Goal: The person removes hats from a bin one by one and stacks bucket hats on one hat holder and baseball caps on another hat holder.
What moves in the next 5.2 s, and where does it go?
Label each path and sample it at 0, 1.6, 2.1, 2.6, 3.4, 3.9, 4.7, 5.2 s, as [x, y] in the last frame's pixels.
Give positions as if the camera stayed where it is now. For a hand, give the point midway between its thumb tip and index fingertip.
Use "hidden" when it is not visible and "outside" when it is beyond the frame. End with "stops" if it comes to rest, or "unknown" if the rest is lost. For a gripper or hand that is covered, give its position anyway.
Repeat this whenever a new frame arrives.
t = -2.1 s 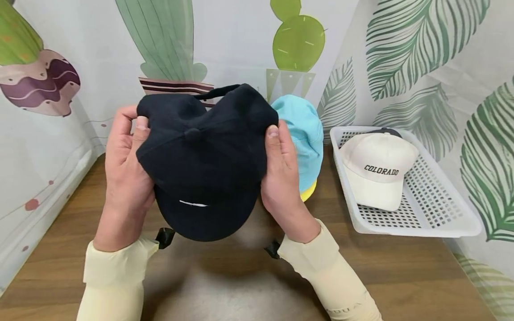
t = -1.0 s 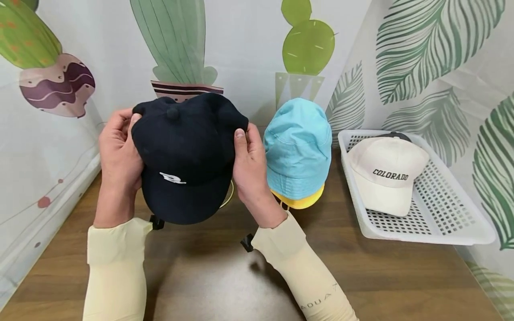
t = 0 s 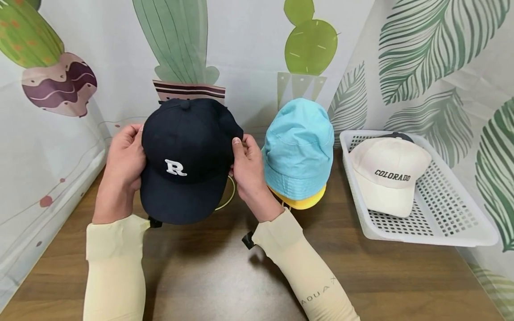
black baseball cap with white R: [189, 160] [197, 167] [197, 167] [198, 166] stops
right hand: [227, 140] [230, 154] [232, 155] [232, 154] [233, 155] [231, 152] [234, 143] [230, 136]

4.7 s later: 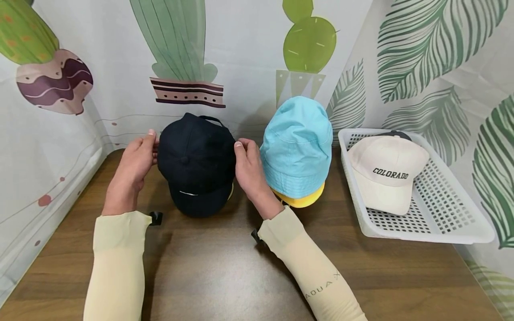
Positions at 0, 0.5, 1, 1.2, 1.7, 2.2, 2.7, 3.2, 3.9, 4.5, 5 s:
left hand: [154, 137] [147, 125] [151, 116] [155, 117] [169, 121] [193, 134] [212, 143] [236, 157] [260, 174] [284, 191] [308, 205]
right hand: [232, 142] [228, 134] [222, 131] [224, 132] [234, 136] [242, 139] [260, 132] [292, 124] [358, 107] [407, 101] [418, 104]

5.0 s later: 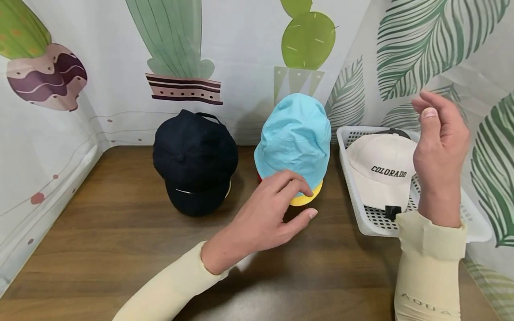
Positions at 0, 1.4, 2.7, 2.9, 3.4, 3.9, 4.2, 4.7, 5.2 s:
left hand: [306, 204] [364, 225] stops
right hand: [418, 101] [412, 115] [390, 129] [389, 134] [395, 135] unknown

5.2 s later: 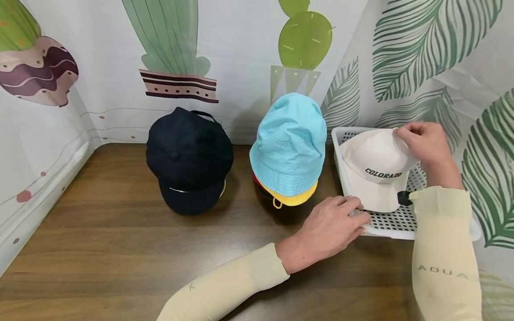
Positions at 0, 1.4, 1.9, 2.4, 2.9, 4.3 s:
white COLORADO baseball cap: [377, 169] [385, 161] [390, 154] [398, 146] [404, 142] [405, 148]
left hand: [356, 224] [356, 223] [356, 223] [357, 223] [355, 223] [338, 207]
right hand: [388, 134] [402, 133] [415, 126] [432, 119] [449, 116] [476, 133]

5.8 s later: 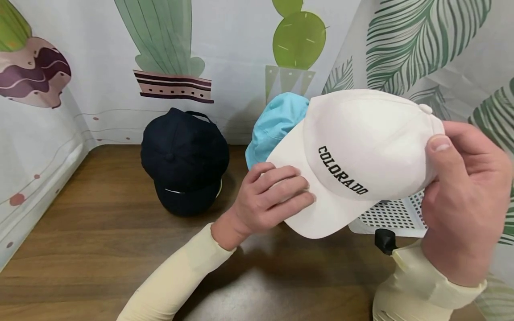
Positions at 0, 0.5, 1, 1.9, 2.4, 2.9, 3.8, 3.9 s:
white COLORADO baseball cap: [361, 159] [363, 152] [358, 119] [322, 118] [300, 114] [295, 100] stops
left hand: [303, 190] [279, 176] [259, 164] [269, 151] [245, 135] [218, 120] [202, 124] [203, 125]

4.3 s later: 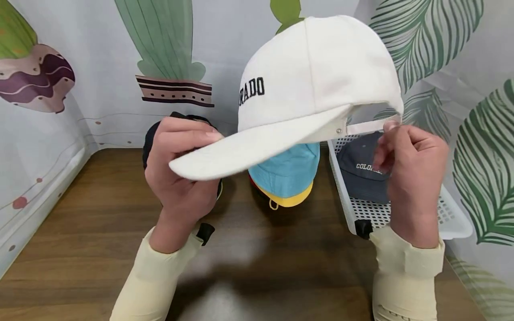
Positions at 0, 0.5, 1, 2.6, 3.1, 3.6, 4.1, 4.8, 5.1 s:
white COLORADO baseball cap: [305, 94] [312, 121] [322, 141] [302, 162] [278, 166] [252, 161] [215, 154] [189, 148] [185, 148]
left hand: [210, 144] [244, 173] [286, 204] [226, 125] [213, 120] [191, 112] [157, 103] [137, 101] [138, 103]
right hand: [379, 135] [385, 137] [388, 125] [339, 132] [324, 127] [300, 118] [268, 109] [234, 106] [229, 107]

